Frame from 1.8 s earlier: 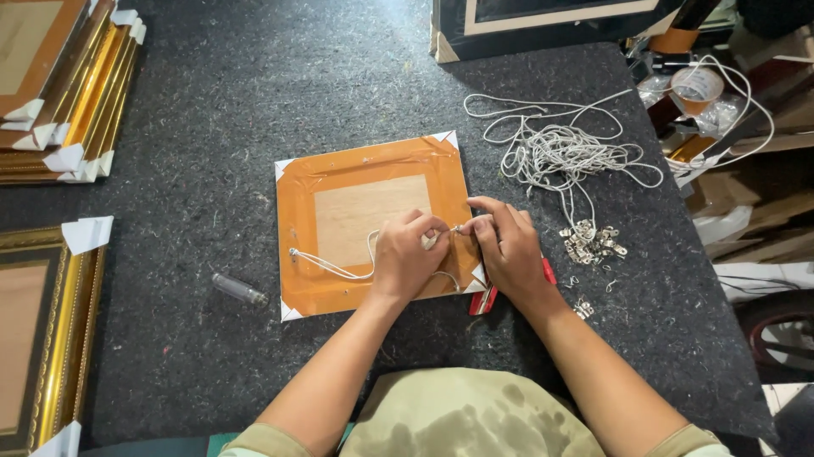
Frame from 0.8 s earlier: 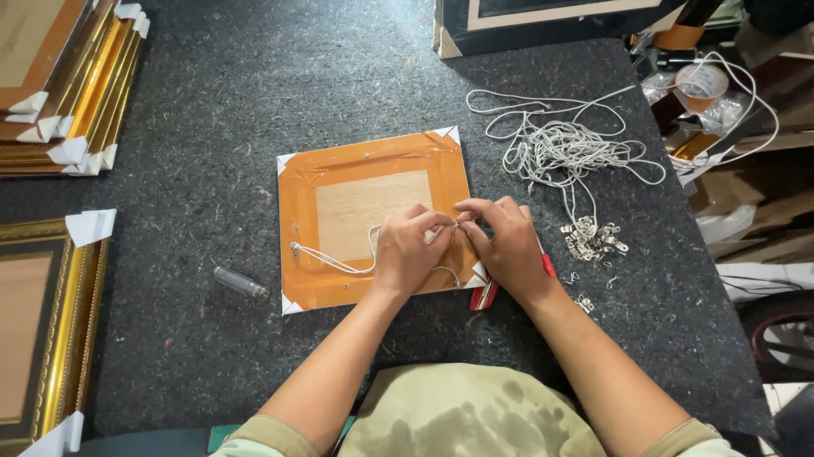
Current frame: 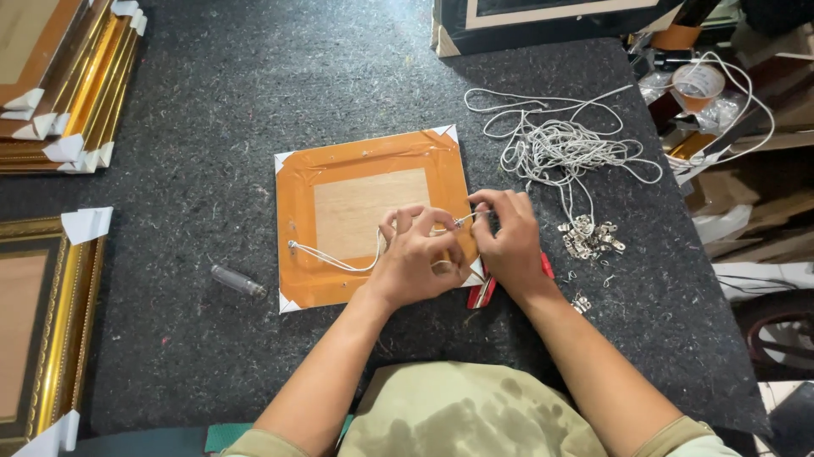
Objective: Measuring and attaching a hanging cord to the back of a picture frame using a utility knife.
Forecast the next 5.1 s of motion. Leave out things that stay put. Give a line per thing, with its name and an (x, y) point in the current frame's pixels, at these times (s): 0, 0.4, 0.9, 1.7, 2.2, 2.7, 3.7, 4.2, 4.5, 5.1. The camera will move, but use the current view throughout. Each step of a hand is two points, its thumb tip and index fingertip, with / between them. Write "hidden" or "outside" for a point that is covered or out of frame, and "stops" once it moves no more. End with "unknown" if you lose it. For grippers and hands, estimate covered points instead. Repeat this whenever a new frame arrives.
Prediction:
left hand: (458, 270)/(450, 259) (450, 260)/(451, 252) (432, 214)/(427, 198) (447, 221)/(447, 222) (447, 223)/(447, 222) (436, 219)/(434, 218) (445, 229)/(442, 229) stops
right hand: (483, 217)/(471, 200) (468, 218)/(458, 206) (447, 227)/(468, 221) (451, 226)/(454, 224) (453, 221)/(455, 226) (458, 214)/(458, 210) (459, 230)/(458, 210) (459, 229)/(456, 205) (465, 223)/(459, 204) (459, 213)/(458, 207)

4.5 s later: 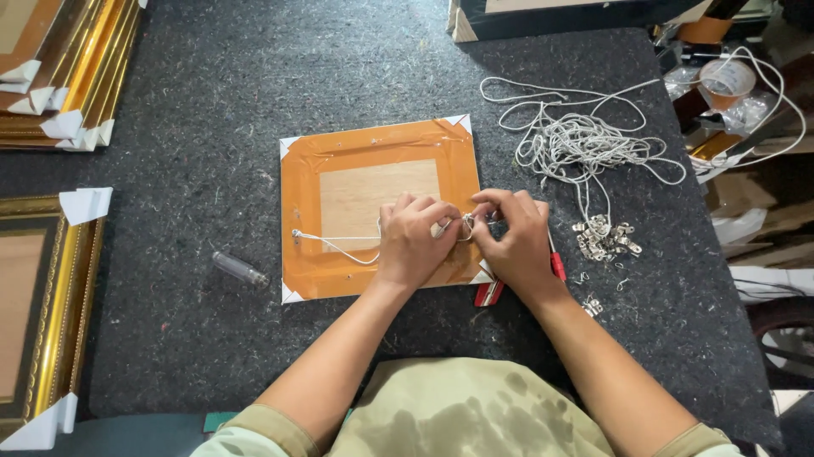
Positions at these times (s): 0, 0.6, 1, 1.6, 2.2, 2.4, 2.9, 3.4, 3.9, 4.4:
gold picture frame with orange taped back: (382, 208) (382, 208) (382, 208) (382, 208) (387, 220) (404, 241) (359, 204) (359, 198) (353, 196) (327, 208)
short white hanging cord: (378, 239) (378, 239) (379, 239) (377, 239) (430, 236) (431, 261) (382, 226) (379, 228) (374, 226) (348, 243)
left hand: (456, 225)/(456, 222) (459, 225)/(457, 222) (458, 223)/(459, 219) (460, 219)/(454, 208) (443, 230)/(440, 204) (444, 280)/(426, 230) (395, 254)/(374, 222) (388, 249)/(370, 228) (380, 247)/(364, 226) (349, 280)/(341, 244)
right hand: (477, 220)/(471, 200) (471, 210)/(470, 203) (475, 220)/(470, 196) (501, 219)/(489, 187) (543, 218)/(539, 240) (540, 224)/(528, 239) (436, 201)/(433, 220) (411, 236)/(433, 250) (398, 229)/(417, 243) (377, 236)/(388, 250)

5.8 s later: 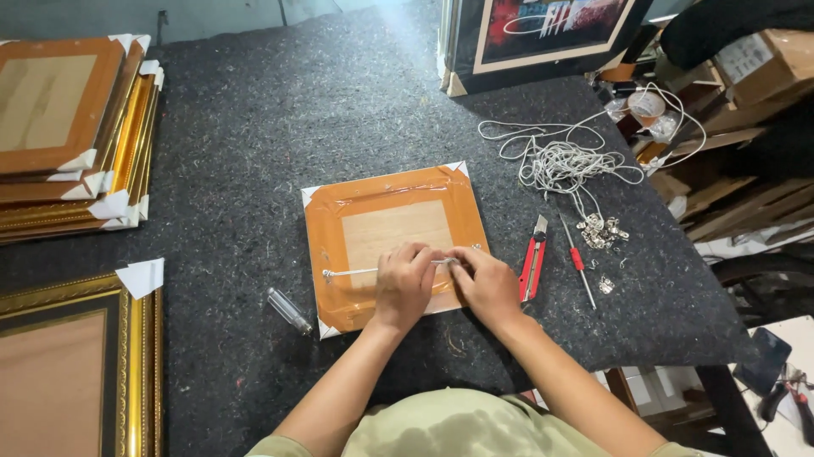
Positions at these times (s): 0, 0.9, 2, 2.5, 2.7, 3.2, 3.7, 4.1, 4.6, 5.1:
short white hanging cord: (420, 263) (422, 260) (432, 257) (432, 258) (434, 261) (427, 275) (434, 278) (431, 280) (426, 275) (422, 273)
left hand: (433, 262)/(441, 261) (451, 259)/(445, 246) (457, 255)/(456, 249) (455, 257)/(455, 255) (453, 260)/(452, 260) (442, 305)/(428, 274) (435, 325)/(432, 279) (437, 321)/(431, 280) (440, 318)/(425, 269) (437, 286)/(432, 272)
right hand: (453, 265)/(449, 255) (469, 275)/(462, 237) (488, 244)/(492, 234) (506, 240)/(512, 228) (517, 226)/(527, 220) (497, 254)/(493, 260) (503, 226)/(496, 229) (481, 233)/(470, 238) (467, 265)/(463, 271) (471, 256)/(461, 251)

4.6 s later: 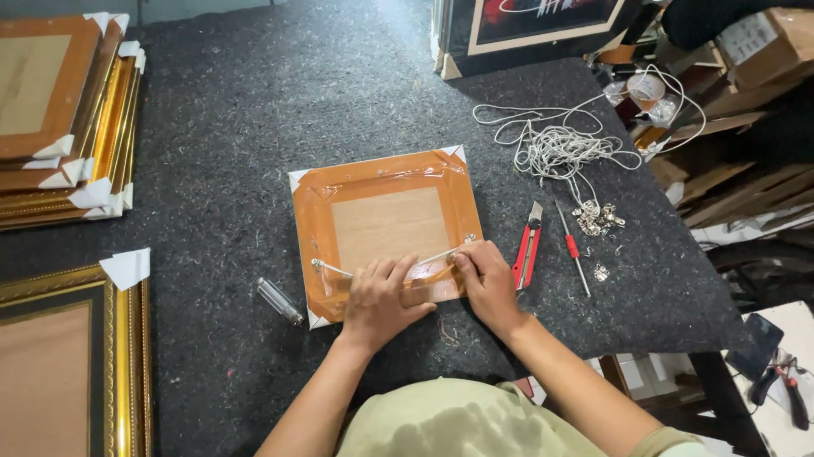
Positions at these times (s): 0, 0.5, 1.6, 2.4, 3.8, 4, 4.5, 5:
short white hanging cord: (417, 264) (413, 262) (378, 257) (414, 249) (380, 253) stops
left hand: (431, 308)/(416, 258) (428, 276)/(423, 261) (430, 252)/(436, 250) (441, 251)/(436, 240) (437, 240)/(437, 223) (444, 243)/(443, 231) (447, 249)/(447, 246) (449, 253)/(438, 255)
right hand: (458, 254)/(454, 260) (463, 244)/(452, 240) (442, 251)/(443, 245) (449, 249)/(440, 241) (447, 243)/(459, 233) (457, 239)/(471, 238) (474, 232)/(482, 231) (474, 225)/(474, 227)

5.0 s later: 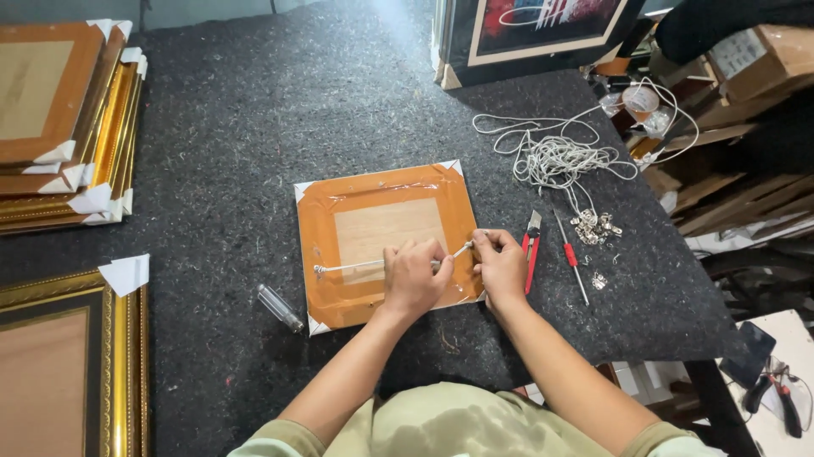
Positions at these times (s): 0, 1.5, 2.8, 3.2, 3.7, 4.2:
gold picture frame with orange taped back: (390, 244) (390, 244) (390, 244) (398, 237) (376, 202) (66, 346)
short white hanging cord: (385, 263) (400, 262) (400, 262) (400, 262) (392, 245) hidden
left hand: (453, 260)/(442, 263) (304, 210)/(290, 185) (302, 212)/(289, 185) (305, 216)/(278, 203) (271, 222)/(243, 217) outside
right hand: (476, 233)/(477, 235) (446, 190)/(444, 161) (461, 184)/(449, 157) (471, 183)/(473, 169) (459, 126)/(455, 114) (291, 166)/(239, 172)

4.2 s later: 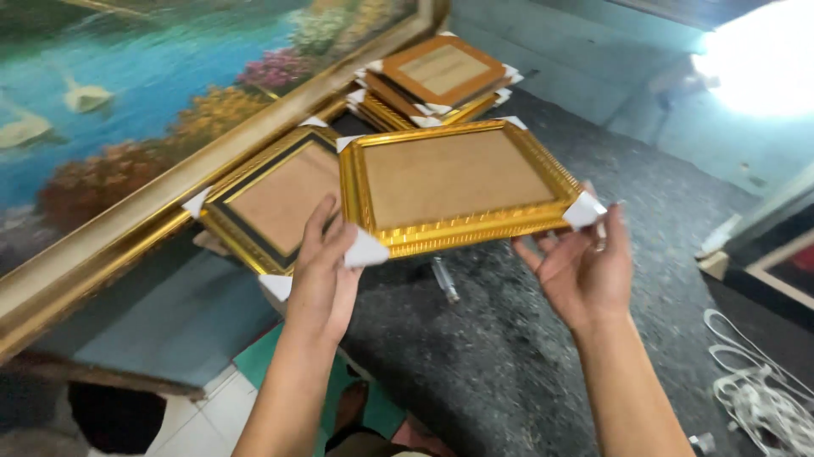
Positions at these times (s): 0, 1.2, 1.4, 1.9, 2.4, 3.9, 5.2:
gold picture frame with orange taped back: (460, 182) (268, 181) (274, 178) (345, 183) (387, 206) (271, 169) (318, 176)
black and gold picture frame: (282, 203) (282, 203) (367, 257) (426, 271) (454, 283) (331, 226) (369, 203)
black and gold picture frame: hidden hidden hidden (246, 180) (266, 181) (316, 228) (375, 219)
clear plastic lighter: (445, 281) (445, 281) (445, 281) (445, 281) (445, 281) (445, 281) (506, 315)
left hand: (348, 225)/(331, 196) (236, 240)/(226, 235) (240, 232)/(231, 229) (249, 240)/(252, 242) (258, 227)/(250, 228) (241, 212)/(217, 226) (521, 324)/(506, 302)
right hand: (614, 203)/(579, 183) (339, 196)/(345, 201) (329, 170)/(348, 187) (390, 184)/(413, 192) (436, 214)/(439, 217) (318, 157)/(364, 183) (600, 383)/(605, 369)

